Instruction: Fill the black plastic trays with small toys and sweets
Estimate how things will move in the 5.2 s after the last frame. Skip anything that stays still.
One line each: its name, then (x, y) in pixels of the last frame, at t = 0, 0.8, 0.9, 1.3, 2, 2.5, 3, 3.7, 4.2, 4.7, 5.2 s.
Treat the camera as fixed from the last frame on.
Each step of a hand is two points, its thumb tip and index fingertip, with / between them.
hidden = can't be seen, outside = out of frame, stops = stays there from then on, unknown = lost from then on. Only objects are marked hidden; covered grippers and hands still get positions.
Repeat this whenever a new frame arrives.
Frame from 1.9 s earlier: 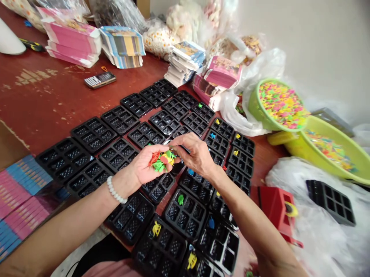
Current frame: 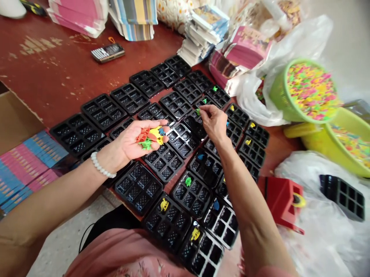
handful of colourful plastic toys: (151, 138) (156, 149) (157, 151) (160, 145) (145, 144) (125, 137) (111, 143) (114, 142) (117, 141) (148, 219) (155, 247)
black plastic tray: (77, 135) (77, 135) (77, 135) (77, 135) (77, 135) (77, 135) (77, 135) (102, 107) (117, 92) stops
yellow plastic toy: hidden hidden hidden (189, 118) hidden hidden hidden (176, 131) stops
yellow plastic toy: hidden hidden hidden hidden hidden (160, 138) (156, 148) stops
left hand: (161, 126)/(167, 121) (169, 126)/(172, 135) (171, 128)/(175, 137) (168, 133)/(177, 134) (153, 131)/(154, 131) (131, 129)/(143, 122) (116, 133)/(126, 125) (119, 132)/(128, 124) (126, 128)/(138, 123) (166, 214)/(181, 216) (171, 230)/(187, 236)
right hand: (201, 110)/(199, 109) (160, 135)/(155, 134) (159, 136)/(155, 140) (184, 120)/(184, 114) (154, 137)/(148, 129) (162, 139)/(161, 137) (163, 125)/(163, 127) (175, 128)/(174, 131) unknown

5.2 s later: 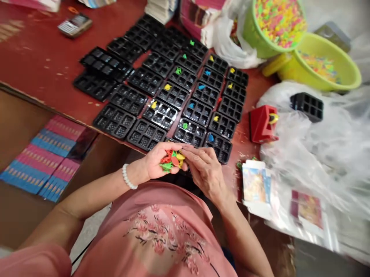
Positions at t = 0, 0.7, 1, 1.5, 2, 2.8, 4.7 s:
handful of colourful plastic toys: (172, 160) (132, 134) (97, 126) (117, 118) (90, 109) (70, 111) (171, 140)
yellow plastic toy: hidden (150, 127) (141, 125) (143, 125) stops
blue plastic toy: hidden hidden hidden (124, 105) (133, 107) (115, 110) (115, 110)
left hand: (180, 147)/(192, 146) (135, 121)/(145, 117) (101, 116)/(108, 107) (120, 104)/(132, 99) (92, 93)/(103, 88) (64, 93)/(74, 89) (182, 133)/(187, 132)
right hand: (186, 158)/(175, 150) (153, 125)/(150, 124) (145, 121)/(141, 119) (125, 107)/(121, 107) (133, 104)/(128, 106) (114, 106)/(114, 107) (296, 217)/(300, 210)

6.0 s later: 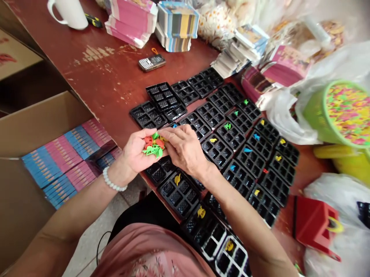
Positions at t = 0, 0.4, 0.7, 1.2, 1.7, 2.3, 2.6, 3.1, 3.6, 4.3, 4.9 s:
handful of colourful plastic toys: (154, 145) (158, 141) (159, 140) (165, 136) (170, 130) (180, 128) (184, 120) (186, 121) (190, 117) (186, 114) (175, 111)
yellow plastic toy: hidden hidden (167, 133) (204, 109) (211, 106) stops
green plastic toy: hidden hidden hidden hidden hidden hidden hidden (188, 119) (229, 84) (234, 85) (234, 85)
red plastic toy: hidden hidden hidden hidden hidden hidden hidden hidden hidden (202, 102) (216, 68)
left hand: (157, 132)/(164, 128) (163, 130)/(173, 125) (164, 129)/(175, 123) (173, 127)/(183, 122) (177, 117)/(188, 112) (186, 122)/(192, 114) (188, 111)/(194, 107) (192, 111)/(200, 108) (196, 112)/(200, 105) (193, 108)/(198, 101) (182, 101)/(188, 96)
right hand: (164, 141)/(155, 135) (196, 118)/(191, 114) (186, 124)/(180, 117) (203, 111)/(200, 103) (185, 128)/(178, 119) (228, 93)/(227, 90) (220, 94)/(216, 91) (200, 118)/(196, 116) (235, 83)/(235, 81) (198, 108)/(192, 104) (218, 66)/(217, 63)

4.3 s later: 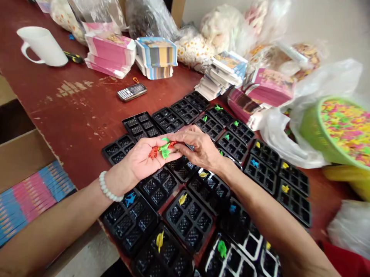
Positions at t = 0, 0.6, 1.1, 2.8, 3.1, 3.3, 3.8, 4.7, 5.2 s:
handful of colourful plastic toys: (162, 149) (149, 147) (153, 156) (136, 136) (111, 103) (105, 102) (113, 106) (110, 103) (113, 102)
red plastic toy: (172, 144) (197, 92) (194, 94) stops
green plastic toy: hidden hidden hidden (153, 120) (169, 105) (176, 98) (164, 111) stops
green plastic toy: hidden hidden hidden (167, 93) (172, 95) (174, 96) (178, 97) (177, 102) (177, 102)
left hand: (168, 144)/(176, 132) (156, 136)/(164, 128) (164, 140)/(165, 144) (142, 127)/(150, 117) (113, 95)/(114, 82) (107, 94)/(103, 81) (113, 95)/(114, 87) (106, 91)/(115, 86) (111, 94)/(116, 83)
right hand: (173, 145)/(166, 140) (199, 90)/(197, 87) (161, 143)/(154, 136) (153, 117)/(157, 114) unknown

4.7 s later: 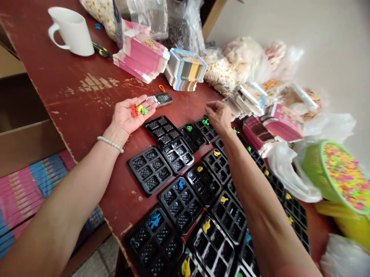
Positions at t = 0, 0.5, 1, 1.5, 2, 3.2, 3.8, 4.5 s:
handful of colourful plastic toys: (138, 110) (141, 109) (145, 111) (137, 109) (136, 110) (62, 108) (33, 189) (65, 188)
black plastic tray: (163, 130) (163, 130) (163, 130) (163, 130) (155, 128) (97, 188) (100, 185) (115, 190)
green plastic toy: (144, 111) (148, 106) (154, 108) (137, 161) stops
yellow plastic toy: hidden hidden (146, 108) (139, 106) (138, 107) (58, 103) (30, 188) (124, 169)
left hand: (139, 98)/(146, 93) (143, 101)/(147, 91) (147, 103)/(155, 95) (140, 100)/(146, 94) (139, 98)/(145, 93) (59, 97)/(57, 76) (0, 172)/(44, 151) (57, 179)/(78, 151)
right hand: (205, 109)/(203, 106) (151, 106)/(144, 106) (157, 111)/(150, 111) (151, 143)/(151, 134) (155, 127)/(167, 114) (98, 204)/(83, 191) (73, 201)/(80, 183) (123, 169)/(123, 164)

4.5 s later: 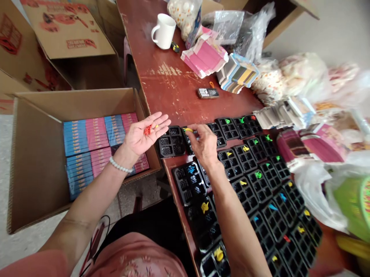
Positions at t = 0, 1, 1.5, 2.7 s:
handful of colourful plastic toys: (150, 130) (160, 133) hidden hidden
yellow plastic toy: (188, 129) hidden hidden (177, 136)
red plastic toy: hidden (158, 134) hidden (271, 239)
left hand: (154, 122)/(160, 111) (168, 130)/(173, 120) (167, 119)/(184, 124) (168, 136)/(165, 137)
right hand: (186, 130)/(184, 128) (214, 125)/(211, 123) (166, 144)/(160, 134) (276, 236)/(276, 230)

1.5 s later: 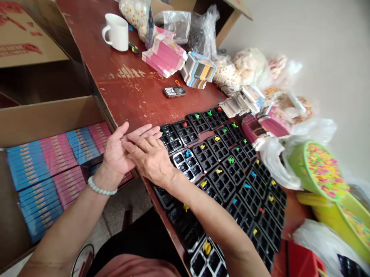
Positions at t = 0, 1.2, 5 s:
left hand: (128, 123)/(150, 125) (134, 140)/(133, 142) (154, 151)/(153, 138)
right hand: (131, 150)/(124, 140) (247, 211)/(247, 206) unknown

